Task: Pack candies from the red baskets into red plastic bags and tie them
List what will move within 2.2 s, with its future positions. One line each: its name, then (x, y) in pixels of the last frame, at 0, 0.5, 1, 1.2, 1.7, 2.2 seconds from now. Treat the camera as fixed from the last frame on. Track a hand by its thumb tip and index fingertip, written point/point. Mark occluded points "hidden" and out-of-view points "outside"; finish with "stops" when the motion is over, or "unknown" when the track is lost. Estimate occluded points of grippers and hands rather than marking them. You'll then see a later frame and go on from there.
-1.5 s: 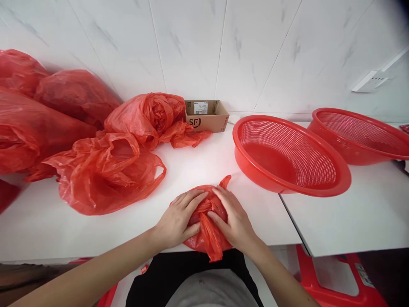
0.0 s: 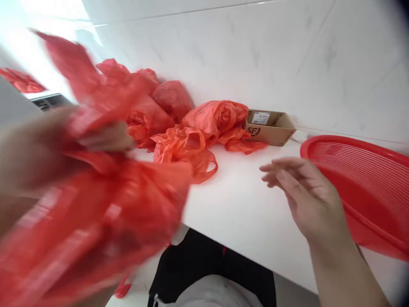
red plastic bag with handles: hidden hidden hidden hidden (190, 149) (274, 148)
right hand: (279, 171)/(273, 163) (267, 203)/(268, 200) (258, 196)/(260, 195) (236, 178)/(235, 177) (204, 159)/(205, 161) (323, 164)/(320, 165)

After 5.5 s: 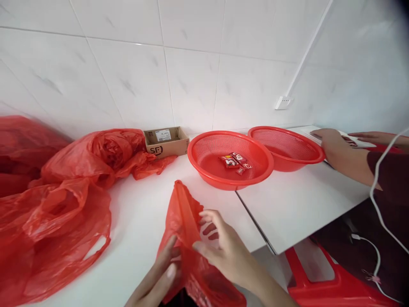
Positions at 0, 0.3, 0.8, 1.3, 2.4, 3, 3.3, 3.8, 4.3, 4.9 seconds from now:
red plastic bag with handles: (189, 247) (147, 240) (166, 218) (166, 221) (193, 229) (186, 237) (191, 235) (188, 235) (201, 231) (189, 236)
yellow and red candy packet: (229, 161) (229, 161) (229, 161) (229, 161) (229, 161) (229, 161) (229, 161) (229, 161) (226, 158) (218, 154)
left hand: (166, 260)/(174, 233) (143, 248)/(126, 223) (165, 260)/(163, 225) (123, 246)/(127, 237) (150, 264)/(148, 278) (161, 258)/(155, 253) (150, 236)/(158, 220) (159, 240)/(157, 224) (152, 241)/(157, 218) (150, 244)/(155, 213)
right hand: (201, 240)/(203, 217) (217, 217)/(214, 212) (172, 257)/(159, 245) (202, 236)/(196, 218) (219, 211)/(212, 190) (222, 238)/(195, 224) (231, 242)/(196, 228) (226, 238)/(196, 225) (221, 165)/(217, 156) (223, 155)/(222, 153)

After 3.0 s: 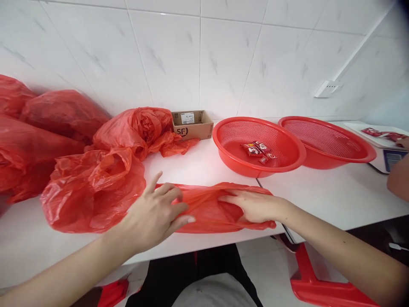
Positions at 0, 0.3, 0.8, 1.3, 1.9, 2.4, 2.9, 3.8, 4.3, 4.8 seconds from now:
red plastic bag with handles: (211, 209) (212, 209) (209, 208) (223, 207) (214, 209) (216, 205) (215, 207) (215, 204) (213, 206) (210, 207)
yellow and red candy packet: (251, 150) (251, 150) (251, 150) (250, 144) (244, 139) (212, 194) stops
small dark red candy: (263, 159) (263, 159) (263, 159) (263, 159) (263, 159) (263, 160) (263, 161) (194, 219) stops
red-white and brown wrapped candies: (270, 155) (270, 155) (270, 155) (270, 155) (270, 155) (270, 155) (270, 155) (270, 155) (259, 151) (215, 196)
left hand: (192, 219)/(185, 215) (177, 203)/(184, 192) (184, 208)/(181, 195) (181, 206)/(183, 190) (180, 208)/(183, 185) (181, 209)/(184, 182) (172, 212)/(167, 191) (172, 215)/(164, 200) (173, 215)/(165, 201) (166, 207)/(159, 194)
right hand: (242, 216)/(217, 201) (251, 222)/(217, 204) (246, 217)/(217, 202) (246, 151)/(241, 141) (251, 140)/(249, 138) (230, 162)/(222, 160) (265, 170)/(262, 165) (256, 147)/(259, 138) (261, 157)/(258, 155) (213, 185)/(211, 184)

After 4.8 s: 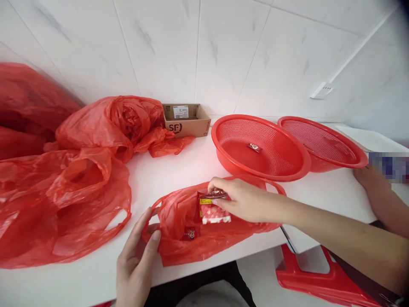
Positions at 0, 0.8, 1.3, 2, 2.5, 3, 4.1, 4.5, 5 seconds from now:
red plastic bag with handles: (211, 223) (212, 225) (211, 225) (209, 224) (208, 229) (193, 249) (175, 258) (199, 222) (185, 231)
red-white and brown wrapped candies: (215, 209) (205, 232) (205, 232) (205, 232) hidden hidden hidden hidden hidden
dark red candy with white label: (254, 148) (253, 148) (254, 149) (201, 208) (201, 208) hidden hidden hidden hidden
right hand: (216, 199)/(213, 198) (259, 152)/(257, 144) (257, 157)/(253, 151) (229, 204)/(213, 190) (279, 199)/(268, 178) (353, 100)/(356, 59) unknown

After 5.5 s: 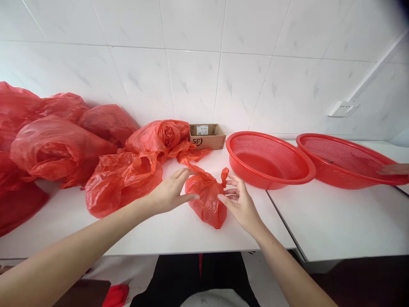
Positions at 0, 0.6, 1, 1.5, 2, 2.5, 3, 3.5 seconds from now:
red plastic bag with handles: (206, 198) (208, 202) (205, 204) (208, 212) (206, 216) (210, 214) (205, 210) (204, 206)
left hand: (199, 194)/(200, 175) (187, 207)/(185, 205) (206, 197)/(207, 193) (203, 196)/(202, 200) (201, 198)/(200, 203) (203, 199)/(205, 204) (189, 208)/(198, 205) (178, 221)/(187, 233)
right hand: (220, 194)/(227, 176) (238, 190)/(241, 170) (219, 196)/(218, 186) (223, 196)/(220, 188) (219, 206)/(215, 193) (213, 184)/(217, 184) (217, 161)/(215, 172) (218, 164)/(217, 173)

